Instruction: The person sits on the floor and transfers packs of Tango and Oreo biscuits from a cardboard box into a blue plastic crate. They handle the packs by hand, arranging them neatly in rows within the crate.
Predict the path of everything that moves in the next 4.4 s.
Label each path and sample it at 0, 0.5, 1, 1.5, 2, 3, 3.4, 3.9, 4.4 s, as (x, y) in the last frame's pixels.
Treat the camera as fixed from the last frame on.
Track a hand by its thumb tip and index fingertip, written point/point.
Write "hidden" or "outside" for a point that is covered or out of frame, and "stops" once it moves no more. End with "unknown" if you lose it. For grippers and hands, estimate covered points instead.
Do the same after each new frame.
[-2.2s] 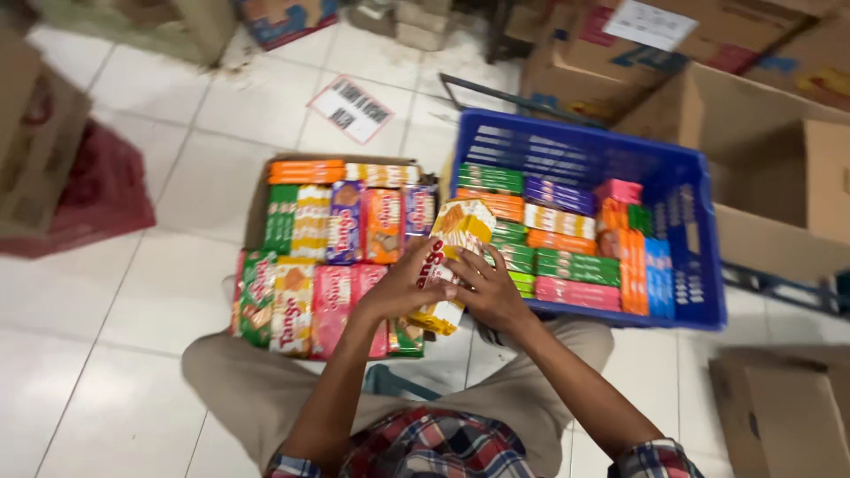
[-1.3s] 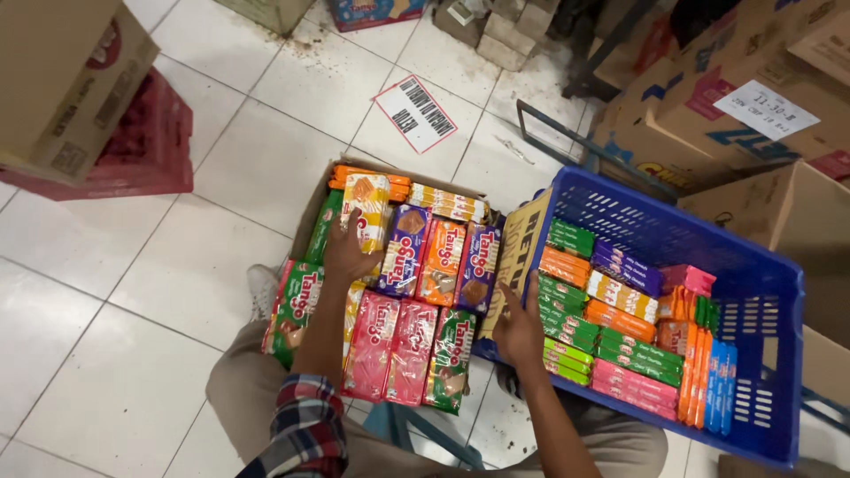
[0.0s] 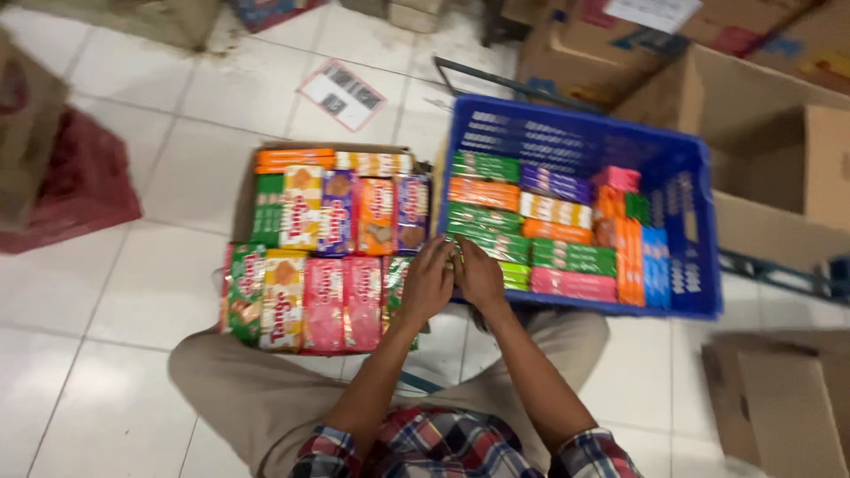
green Tango wafer packs: (494, 246) (494, 246) (483, 233) (482, 231) (490, 219) (247, 212) (241, 174) (257, 193) (253, 200)
left hand: (447, 268)/(453, 242) (480, 291)/(472, 276) (484, 288)/(472, 275) (486, 284)/(473, 275) (484, 285)/(472, 274) (282, 223)/(212, 200) (270, 189)/(219, 160) (285, 209)/(261, 187) (371, 247)/(363, 219)
right hand: (454, 253)/(455, 235) (517, 257)/(513, 242) (490, 254)/(485, 222) (492, 259)/(469, 219) (518, 246)/(499, 204) (392, 247)/(401, 217) (398, 237)/(407, 216) (397, 240)/(405, 219) (408, 231)/(411, 219)

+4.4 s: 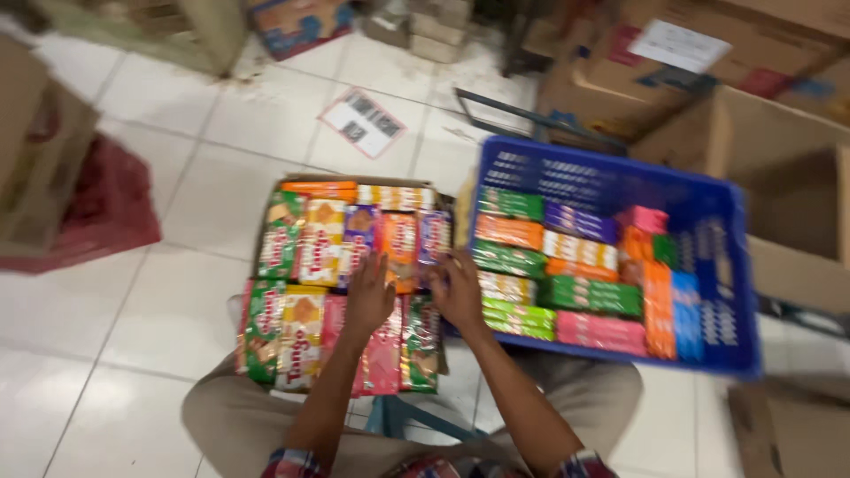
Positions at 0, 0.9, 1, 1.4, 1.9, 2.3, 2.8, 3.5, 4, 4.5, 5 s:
green Tango wafer packs: (591, 296) (569, 281) (573, 277) (541, 287) (449, 312) (378, 293) (383, 181) (396, 186) stops
left hand: (394, 284)/(387, 255) (509, 317)/(495, 305) (510, 315)/(496, 303) (489, 319)/(465, 290) (439, 359)/(443, 266) (377, 329)/(369, 269) (381, 209)/(381, 162) (426, 189)/(408, 173) (419, 231)/(418, 204) (458, 281)/(466, 269) (473, 311)/(482, 290)
right hand: (434, 272)/(438, 259) (577, 302)/(577, 269) (582, 297)/(582, 259) (559, 309)/(561, 252) (457, 347)/(441, 326) (429, 308)/(449, 263) (427, 280)/(445, 248) (425, 280)/(444, 248) (427, 279)/(445, 245) (472, 286)/(471, 268) (492, 329)/(489, 296)

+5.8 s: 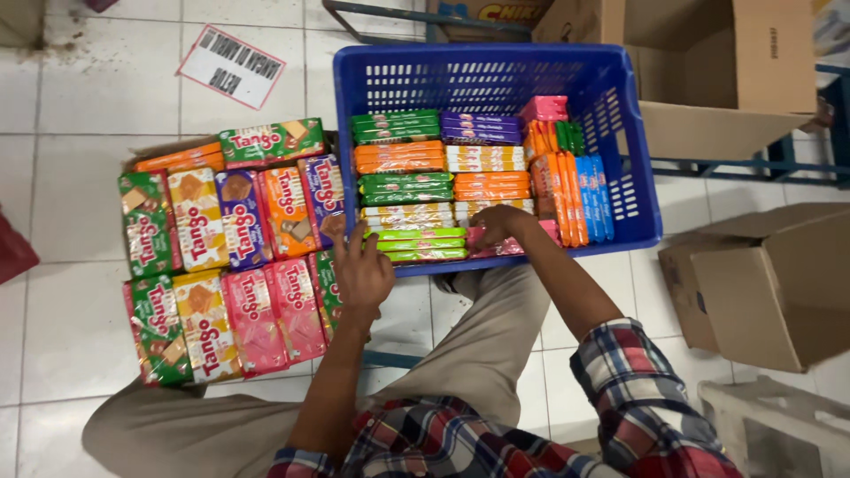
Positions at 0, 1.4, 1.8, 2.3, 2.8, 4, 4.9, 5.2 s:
lime green Tango wafer packs: (421, 243) (417, 238) (415, 212) (399, 220) (424, 188) (100, 136) (141, 147) (132, 143)
pink Tango wafer packs: (513, 238) (527, 234) (511, 217) stops
left hand: (377, 253)/(376, 236) (381, 251)/(376, 235) (381, 250)/(374, 234) (382, 248)/(375, 233) (389, 259)/(363, 215) (162, 165)/(118, 111) (214, 140)/(189, 128) (192, 148)/(151, 127)
right hand: (474, 253)/(470, 225) (468, 226)/(468, 220) (461, 187)/(459, 176) (421, 224)/(404, 204) (465, 213)/(449, 162) (310, 223)/(309, 192) (317, 223)/(321, 198) (314, 221)/(320, 195)

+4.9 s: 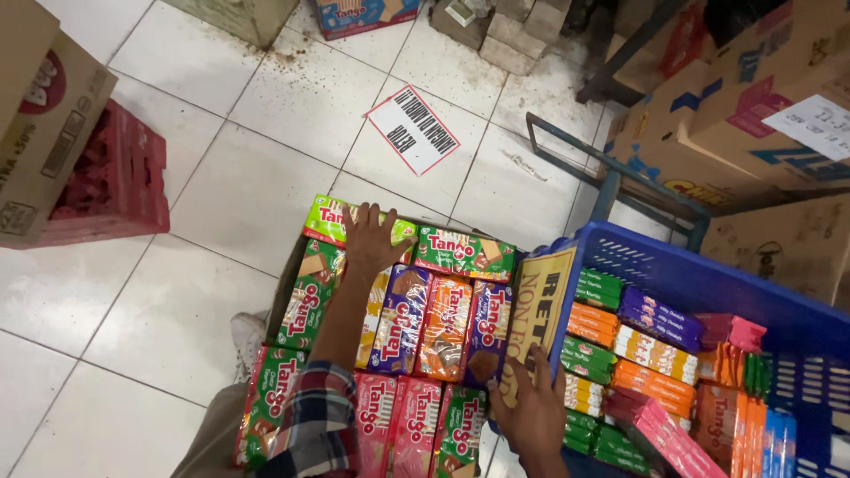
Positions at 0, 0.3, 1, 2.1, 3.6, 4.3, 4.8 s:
pink Tango wafer packs: (668, 437) (668, 437) (668, 437) (690, 439) (459, 438) (455, 450) (455, 450)
orange Tango wafer packs: (734, 432) (734, 432) (734, 432) (734, 432) (734, 432) (734, 432) (717, 417)
left hand: (415, 237)/(392, 210) (394, 238)/(367, 203) (483, 387)/(489, 354) outside/(559, 473) (484, 466)/(452, 415) outside outside
right hand: (493, 384)/(509, 359) (492, 381)/(509, 357) (532, 390)/(559, 351) (675, 458)/(714, 422) outside/(491, 462) outside (683, 434)/(735, 432)

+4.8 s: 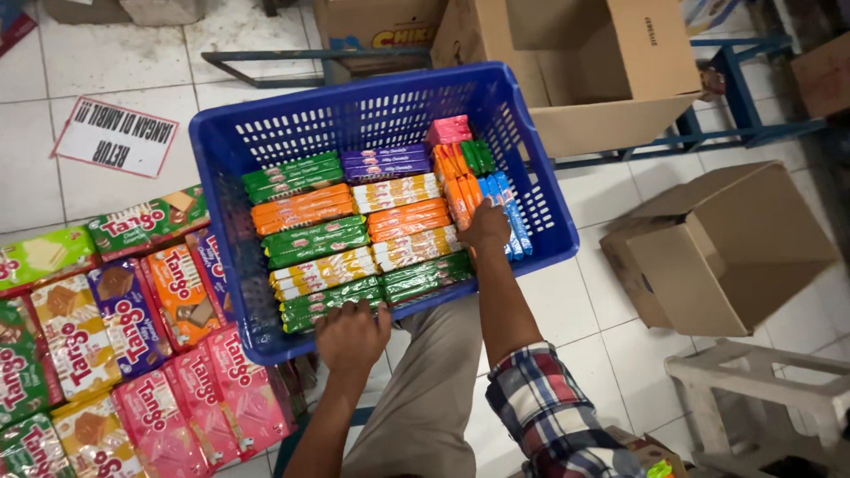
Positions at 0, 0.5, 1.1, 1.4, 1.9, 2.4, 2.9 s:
orange Tango wafer packs: (466, 208) (463, 204) (233, 399) (116, 461) (114, 441) (124, 418) hidden
left hand: (382, 307)/(363, 313) (384, 307)/(365, 312) (258, 430)/(173, 384) (144, 459)/(46, 452) (195, 376)/(140, 364) (341, 313)/(328, 320) (324, 310)/(321, 310)
right hand: (452, 239)/(487, 210) (459, 214)/(492, 188) (262, 407)/(282, 338) (253, 404)/(251, 352) (307, 366)/(305, 338) (433, 262)/(454, 244) (473, 232)/(497, 177)

